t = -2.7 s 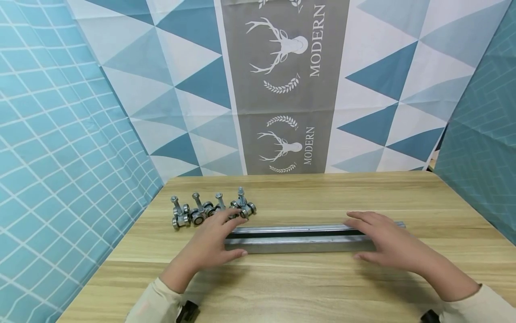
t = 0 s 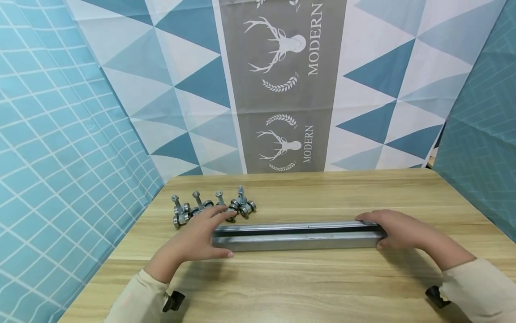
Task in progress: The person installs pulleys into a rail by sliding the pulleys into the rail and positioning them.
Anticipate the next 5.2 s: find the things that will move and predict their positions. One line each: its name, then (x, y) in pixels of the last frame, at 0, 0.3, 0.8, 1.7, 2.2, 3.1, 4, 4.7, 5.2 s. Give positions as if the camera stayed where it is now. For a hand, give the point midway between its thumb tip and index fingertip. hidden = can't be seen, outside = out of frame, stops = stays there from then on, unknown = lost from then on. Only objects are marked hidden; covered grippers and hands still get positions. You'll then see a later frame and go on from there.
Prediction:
metal four-wheel pulley with bolt: (181, 214) (181, 214) (181, 214) (181, 214) (181, 214) (182, 215) (181, 226) (185, 236) (190, 240)
left hand: (228, 233) (226, 232) (220, 223) (188, 206) (172, 199) (169, 200) (169, 216) (172, 223) (176, 224)

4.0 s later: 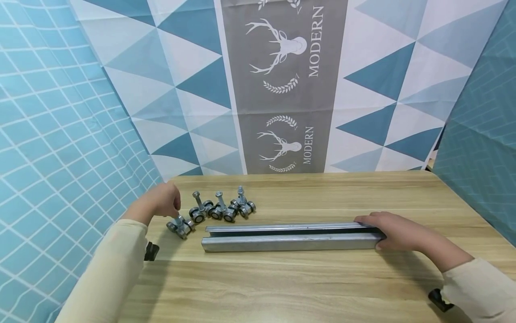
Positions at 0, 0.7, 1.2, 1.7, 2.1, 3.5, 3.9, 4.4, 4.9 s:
metal four-wheel pulley with bolt: (181, 225) (185, 236) (190, 239) (192, 240) (198, 241) (220, 233) (221, 233) (228, 233) (237, 232)
left hand: (169, 215) (172, 222) (176, 224) (178, 225) (184, 224) (207, 227) (210, 226) (219, 226) (227, 226)

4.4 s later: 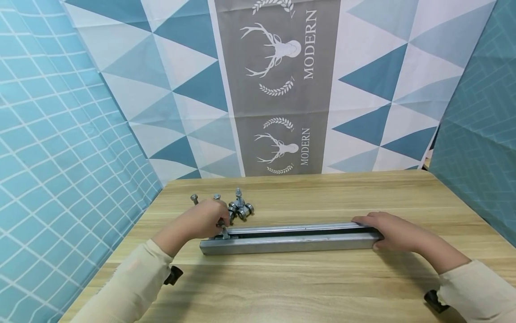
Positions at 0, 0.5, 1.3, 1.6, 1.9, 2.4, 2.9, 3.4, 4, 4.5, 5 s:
metal four-wheel pulley with bolt: (225, 234) (234, 234) (246, 233) (247, 233) (252, 233) (264, 233) (275, 232) (283, 232) (289, 231) (295, 231) (300, 232)
left hand: (217, 228) (225, 228) (236, 227) (239, 227) (249, 227) (260, 226) (270, 226) (278, 226) (286, 225) (294, 225) (300, 224)

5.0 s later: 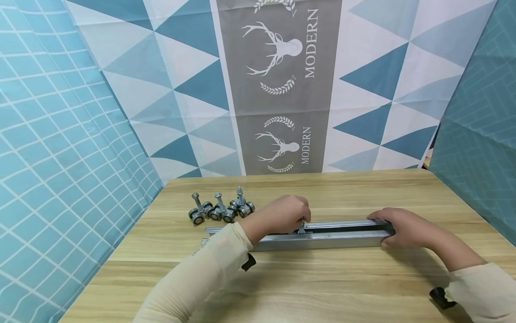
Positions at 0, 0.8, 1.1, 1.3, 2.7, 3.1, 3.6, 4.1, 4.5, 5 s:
metal four-wheel pulley with bolt: (302, 230) (315, 229) (320, 229) (322, 229) (345, 228) (350, 228) (360, 228) (367, 228) (375, 227) (382, 227)
left hand: (301, 222) (312, 221) (317, 222) (319, 221) (342, 217) (349, 216) (360, 219) (372, 220) (376, 220) (386, 219)
right hand: (372, 235) (381, 231) (384, 230) (385, 232) (392, 236) (393, 233) stops

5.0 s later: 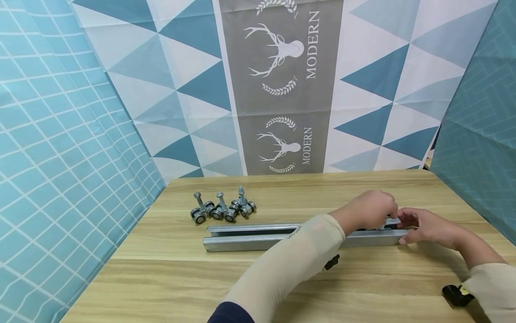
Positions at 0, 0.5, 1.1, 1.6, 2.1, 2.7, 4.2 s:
left hand: (387, 218) (387, 219) (383, 216) (344, 210) (307, 212) (279, 217) (220, 200)
right hand: (394, 231) (395, 232) (384, 226) (377, 231) stops

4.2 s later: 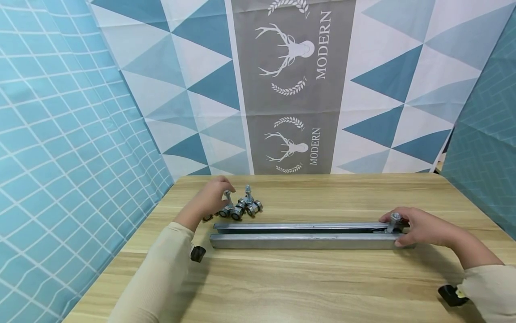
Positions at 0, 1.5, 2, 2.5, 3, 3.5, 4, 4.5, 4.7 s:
metal four-wheel pulley with bolt: (231, 209) (230, 208) (217, 212) (198, 221) (196, 231) (199, 234) (205, 235) (211, 233) (214, 232)
left hand: (227, 198) (220, 197) (208, 200) (187, 208) (184, 217) (190, 222) (194, 222) (201, 222) (205, 223)

